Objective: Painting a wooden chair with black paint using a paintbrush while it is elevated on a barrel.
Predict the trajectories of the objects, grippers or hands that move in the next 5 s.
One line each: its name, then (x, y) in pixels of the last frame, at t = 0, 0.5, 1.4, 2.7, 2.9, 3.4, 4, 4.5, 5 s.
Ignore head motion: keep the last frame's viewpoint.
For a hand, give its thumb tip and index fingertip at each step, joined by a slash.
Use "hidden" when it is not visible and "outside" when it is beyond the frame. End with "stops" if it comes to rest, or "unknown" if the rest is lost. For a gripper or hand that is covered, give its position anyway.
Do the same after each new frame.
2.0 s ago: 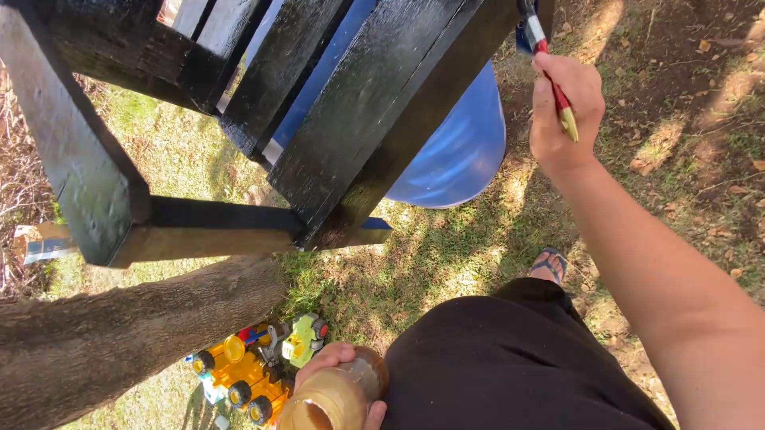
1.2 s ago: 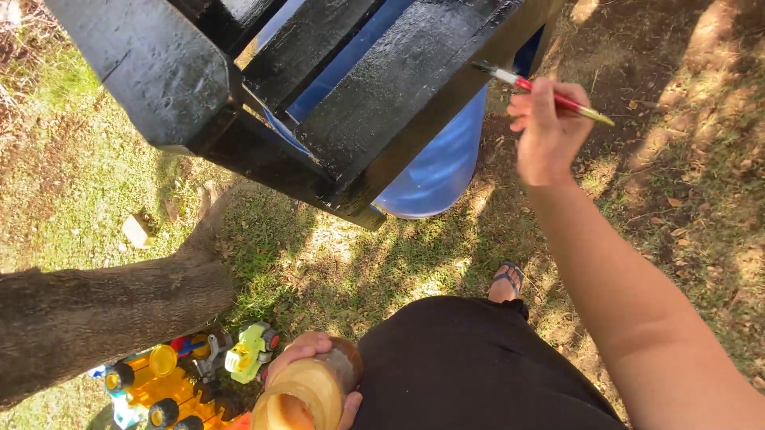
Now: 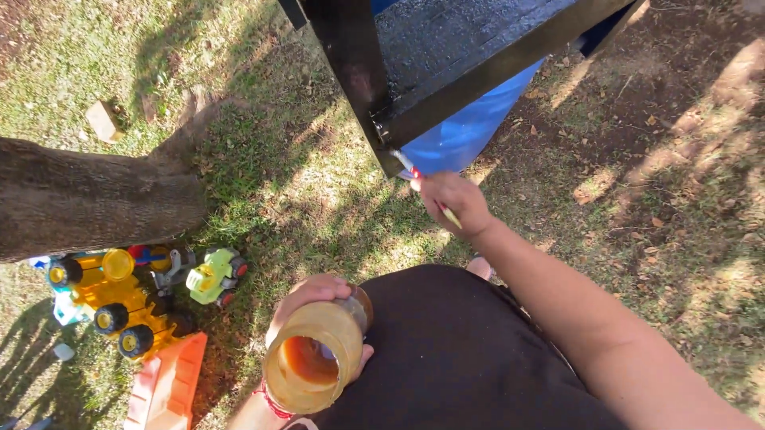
red-handled paintbrush: (421, 184) (482, 136) (558, 90) (642, 47) (677, 40) (684, 2) (635, 56) outside (581, 96)
open jar of amber varnish: (318, 349) (350, 347) (474, 262) (515, 228) (528, 215) (552, 196) (531, 193) (512, 204) (494, 223)
left hand: (372, 349)/(334, 294) (404, 348)/(366, 292) (516, 286)/(474, 230) (553, 260)/(509, 199) (568, 239)/(521, 186) (592, 228)/(550, 169) (570, 226)/(525, 166) (551, 237)/(506, 175) (534, 256)/(488, 195)
right hand: (432, 195)/(435, 211) (484, 149)/(476, 137) (564, 98)/(549, 108) (636, 63)/(638, 43) (669, 59)/(670, 41) (678, 18)/outside (680, 71)/(631, 100) (725, 7)/(707, 8) (581, 114)/(579, 98)

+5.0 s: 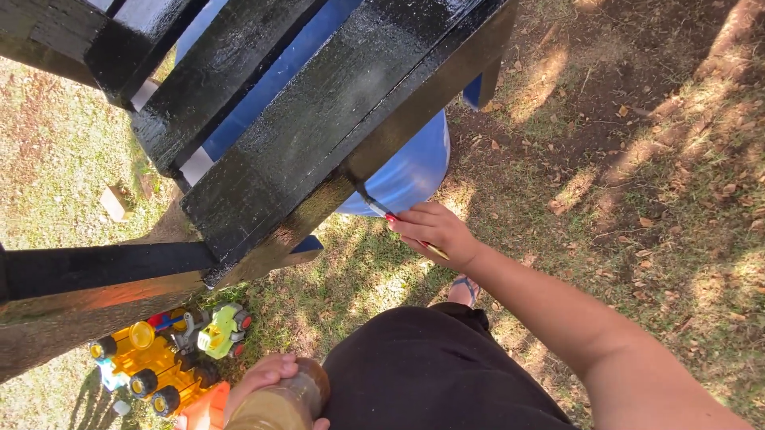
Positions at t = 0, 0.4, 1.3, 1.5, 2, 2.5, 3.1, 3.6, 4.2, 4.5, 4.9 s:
red-handled paintbrush: (397, 222) (526, 120) outside outside outside outside (380, 289) (334, 264) (416, 194) (374, 218) (386, 222)
open jar of amber varnish: (280, 401) (254, 427) outside outside outside outside outside outside outside outside outside
left hand: (328, 421)/(278, 370) outside/(257, 394) outside outside outside outside/(194, 414) outside/(203, 400) outside outside outside outside
right hand: (403, 237)/(391, 228) (524, 129)/(523, 113) outside outside outside outside (388, 297)/(380, 292) (331, 275)/(331, 276) (416, 201)/(407, 217) (377, 225)/(375, 222) (394, 228)/(396, 246)

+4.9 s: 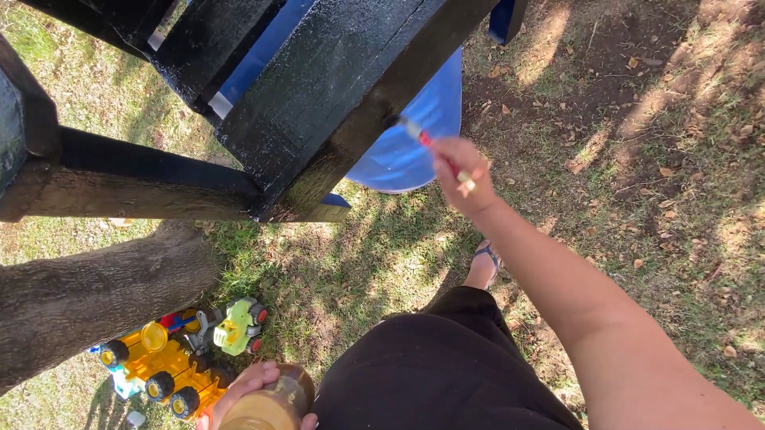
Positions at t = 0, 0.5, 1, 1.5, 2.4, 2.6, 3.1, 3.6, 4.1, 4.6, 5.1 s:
red-handled paintbrush: (430, 146) (444, 119) (468, 100) (422, 144) (324, 267) (350, 220) (409, 181) (348, 255) (332, 257) (418, 175) (341, 248)
open jar of amber varnish: (268, 404) (272, 398) (280, 388) (281, 385) outside outside outside outside outside outside outside
left hand: (313, 413)/(257, 378) (314, 408)/(260, 374) (311, 409)/(266, 365) (292, 404)/(268, 364) outside/(236, 407) outside/(233, 414) outside/(233, 420) outside outside outside outside
right hand: (439, 152)/(442, 172) (446, 129)/(441, 149) (488, 115)/(462, 109) (433, 152)/(437, 176) (331, 280)/(322, 276) (355, 228)/(357, 236) (410, 194)/(416, 210) (357, 263)/(347, 262) (336, 266)/(322, 258) (414, 202)/(415, 176) (350, 262)/(361, 275)

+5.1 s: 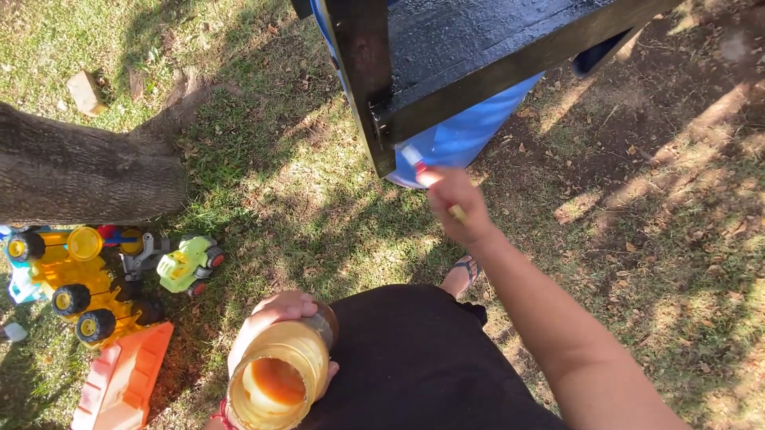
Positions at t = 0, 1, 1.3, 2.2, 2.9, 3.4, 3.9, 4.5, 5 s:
red-handled paintbrush: (428, 177) (502, 140) (499, 148) (467, 147) (403, 194) (519, 126) (508, 129) (411, 179) (647, 54)
open jar of amber varnish: (285, 367) (321, 334) (320, 337) (324, 334) (332, 326) (342, 328) (335, 331) (335, 332) (363, 298)
left hand: (338, 360)/(300, 312) (368, 344)/(336, 282) (367, 346)/(332, 284) (373, 344)/(334, 288) (381, 337)/(346, 279) (392, 335)/(357, 276) (384, 338)/(351, 278) (388, 336)/(354, 279) (411, 318)/(379, 258)
right hand: (431, 193)/(437, 208) (499, 152)/(495, 138) (485, 165)/(481, 156) (469, 160)/(461, 153) (417, 212)/(395, 199) (505, 140)/(510, 162) (502, 142)/(498, 159) (415, 191)/(408, 181) (636, 69)/(628, 65)

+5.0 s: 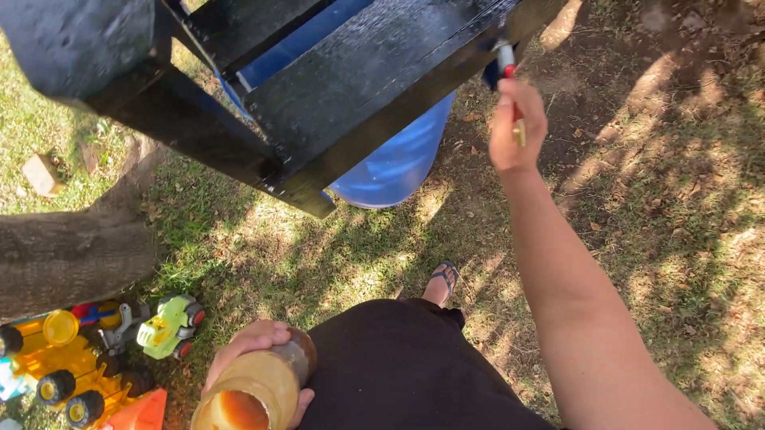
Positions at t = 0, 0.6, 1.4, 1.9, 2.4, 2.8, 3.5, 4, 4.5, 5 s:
red-handled paintbrush: (510, 84) (540, 47) (503, 92) (476, 115) (591, 40) (482, 121) (487, 110) (534, 89) (420, 175) (502, 108)
open jar of amber varnish: (256, 385) (355, 297) (418, 249) (421, 241) (421, 243) (438, 237) (404, 279) (389, 296) (382, 294) (360, 304)
left hand: (310, 391)/(271, 339) (401, 320)/(358, 270) (462, 265)/(420, 221) (466, 257)/(424, 211) (462, 262)/(424, 212) (479, 255)/(440, 207) (447, 294)/(407, 243) (431, 313)/(392, 258) (427, 310)/(386, 259) (407, 313)/(366, 265)
right hand: (506, 97)/(498, 95) (538, 65)/(534, 60) (498, 95)/(499, 110) (478, 128)/(476, 142) (585, 50)/(584, 35) (480, 131)/(474, 129) (485, 117)/(475, 117) (530, 97)/(523, 92) (431, 182)/(414, 189) (494, 117)/(489, 126)

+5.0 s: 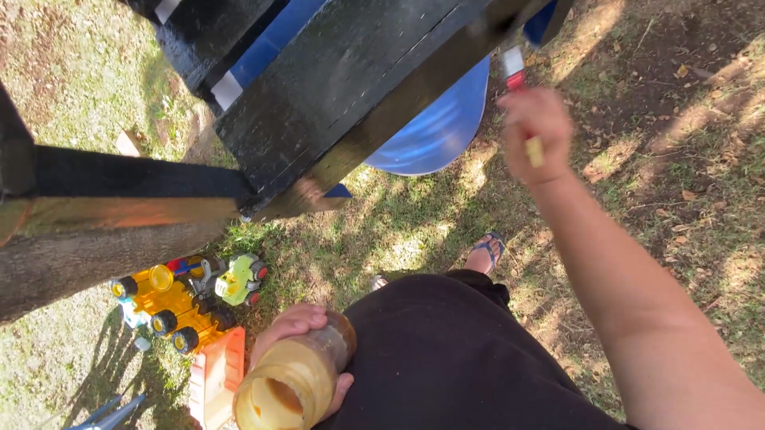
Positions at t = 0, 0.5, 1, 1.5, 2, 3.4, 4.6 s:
red-handled paintbrush: (519, 96) (310, 267) (341, 298) (303, 327) (322, 311) (358, 221) (544, 58)
open jar of amber varnish: (295, 371) (187, 421) (140, 429) outside outside (175, 398) (281, 323)
left hand: (349, 378)/(308, 326) (244, 419)/(203, 370) outside/(149, 388) outside/(133, 394) outside/(97, 422) (227, 400)/(192, 352) (338, 331)/(291, 274)
right hand: (510, 106)/(500, 121) (316, 286)/(302, 273) (337, 307)/(337, 307) (301, 341)/(304, 325) (320, 333)/(323, 307) (354, 227)/(358, 216) (535, 62)/(531, 63)

